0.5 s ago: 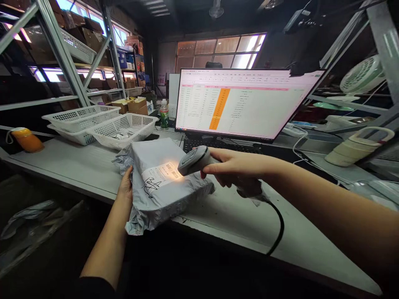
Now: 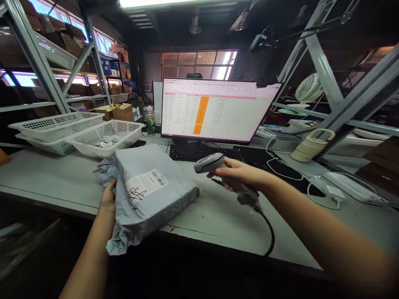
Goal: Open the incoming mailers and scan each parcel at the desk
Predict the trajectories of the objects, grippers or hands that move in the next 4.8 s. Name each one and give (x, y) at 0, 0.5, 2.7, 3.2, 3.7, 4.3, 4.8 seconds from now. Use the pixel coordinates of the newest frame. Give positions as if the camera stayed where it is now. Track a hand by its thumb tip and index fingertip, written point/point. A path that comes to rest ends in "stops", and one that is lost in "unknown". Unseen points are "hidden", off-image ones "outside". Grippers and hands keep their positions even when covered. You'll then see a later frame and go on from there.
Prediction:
gray plastic mailer bag: hidden hidden (146, 194) hidden hidden (158, 183) (163, 172)
gray handheld barcode scanner: (228, 176) (227, 197) stops
black utility knife: hidden (236, 190) (236, 190) (236, 190) (235, 183) (204, 148) (227, 124)
black computer mouse: hidden (267, 168) (264, 164) (262, 156) (280, 179) stops
right hand: (214, 174)/(209, 169) (235, 168)/(230, 167) (256, 164)/(260, 162) (251, 161)/(253, 155) (241, 187)/(236, 185) (195, 162)/(198, 164) (205, 130)/(214, 136)

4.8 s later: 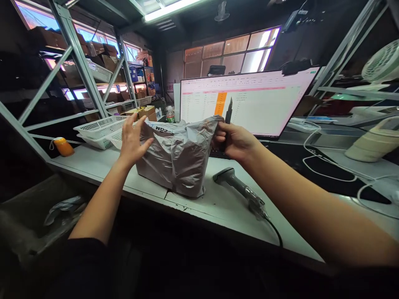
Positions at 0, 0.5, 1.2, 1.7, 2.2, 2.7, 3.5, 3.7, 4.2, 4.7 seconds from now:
gray plastic mailer bag: (176, 158) (175, 156) (166, 171) (155, 179) (162, 171) (165, 177) (164, 174) (168, 176) (187, 162) (170, 157)
black utility knife: (228, 116) (230, 115) (176, 150) (251, 133) (251, 159) (258, 165) (281, 187) stops
left hand: (156, 139)/(147, 118) (162, 127)/(157, 128) (171, 120)/(164, 130) (141, 129)/(133, 138) (157, 121)/(152, 130) (163, 152)/(159, 130) (142, 135)/(143, 137) (148, 137)/(151, 138) (169, 192)/(163, 197) (132, 185)/(115, 186)
right hand: (211, 123)/(220, 128) (218, 113)/(218, 116) (187, 152)/(171, 148) (257, 135)/(247, 128) (248, 163)/(241, 156) (172, 157)/(174, 161) (197, 182)/(202, 187) (201, 181)/(208, 185) (170, 212)/(179, 201) (175, 214)/(180, 217)

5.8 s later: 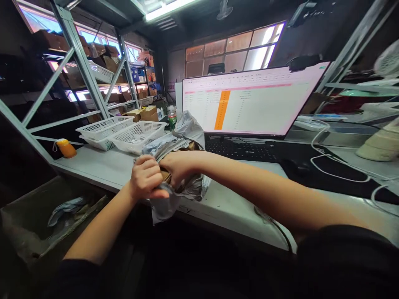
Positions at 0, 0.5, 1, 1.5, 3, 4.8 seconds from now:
gray plastic mailer bag: (181, 158) (180, 153) (172, 177) (183, 175) (183, 175) (143, 170)
brown cardboard beauty box: (171, 170) (162, 171) (156, 163) (165, 166) (167, 144) (161, 119)
left hand: (168, 197)/(155, 184) (141, 173)/(141, 175) (141, 173)/(145, 171) (161, 182)/(151, 164) (162, 144)/(137, 99) (117, 146)/(108, 137)
right hand: (172, 188)/(159, 172) (165, 192)/(144, 170) (172, 167)/(165, 157) (180, 148)/(174, 146) (188, 150)/(167, 107) (184, 112)/(180, 105)

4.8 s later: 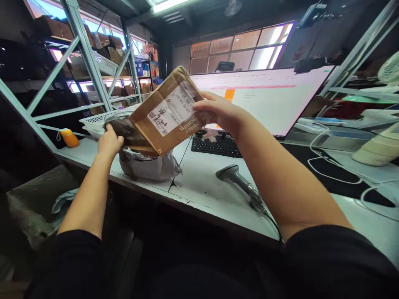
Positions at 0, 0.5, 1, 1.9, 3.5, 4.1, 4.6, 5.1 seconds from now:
gray plastic mailer bag: (147, 162) (135, 149) (134, 147) (135, 156) hidden hidden (75, 190) (75, 190)
brown cardboard beauty box: (170, 112) (186, 159) (183, 156) stops
brown cardboard beauty box: (142, 151) (142, 151) (134, 161) (133, 165) (136, 171) (169, 146) (201, 121) (154, 143)
left hand: (123, 138)/(114, 129) (121, 133)/(108, 124) (125, 148)/(122, 144) (111, 149)/(116, 163) unknown
right hand: (191, 107)/(187, 100) (203, 147)/(203, 149) (135, 163)/(132, 151) (156, 176)/(147, 154) (136, 186)/(127, 158) unknown

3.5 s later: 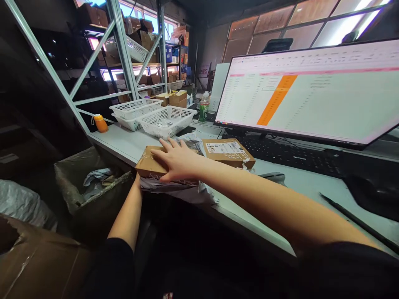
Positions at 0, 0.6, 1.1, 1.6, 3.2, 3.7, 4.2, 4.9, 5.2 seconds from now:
gray handheld barcode scanner: (273, 178) (273, 178) (273, 178) (273, 178) (273, 178) (273, 178) (273, 178) (373, 246) outside
black utility knife: (360, 224) (360, 224) (360, 224) (360, 224) (360, 224) (347, 211) (329, 191) (350, 182) (274, 181)
brown cardboard beauty box: (228, 154) (228, 154) (228, 154) (228, 154) (228, 154) (228, 154) (228, 154) (228, 154) (241, 159)
brown cardboard beauty box: (163, 164) (212, 138) (255, 113) (190, 130) (175, 158) (179, 160) (173, 140) (204, 142) (204, 142)

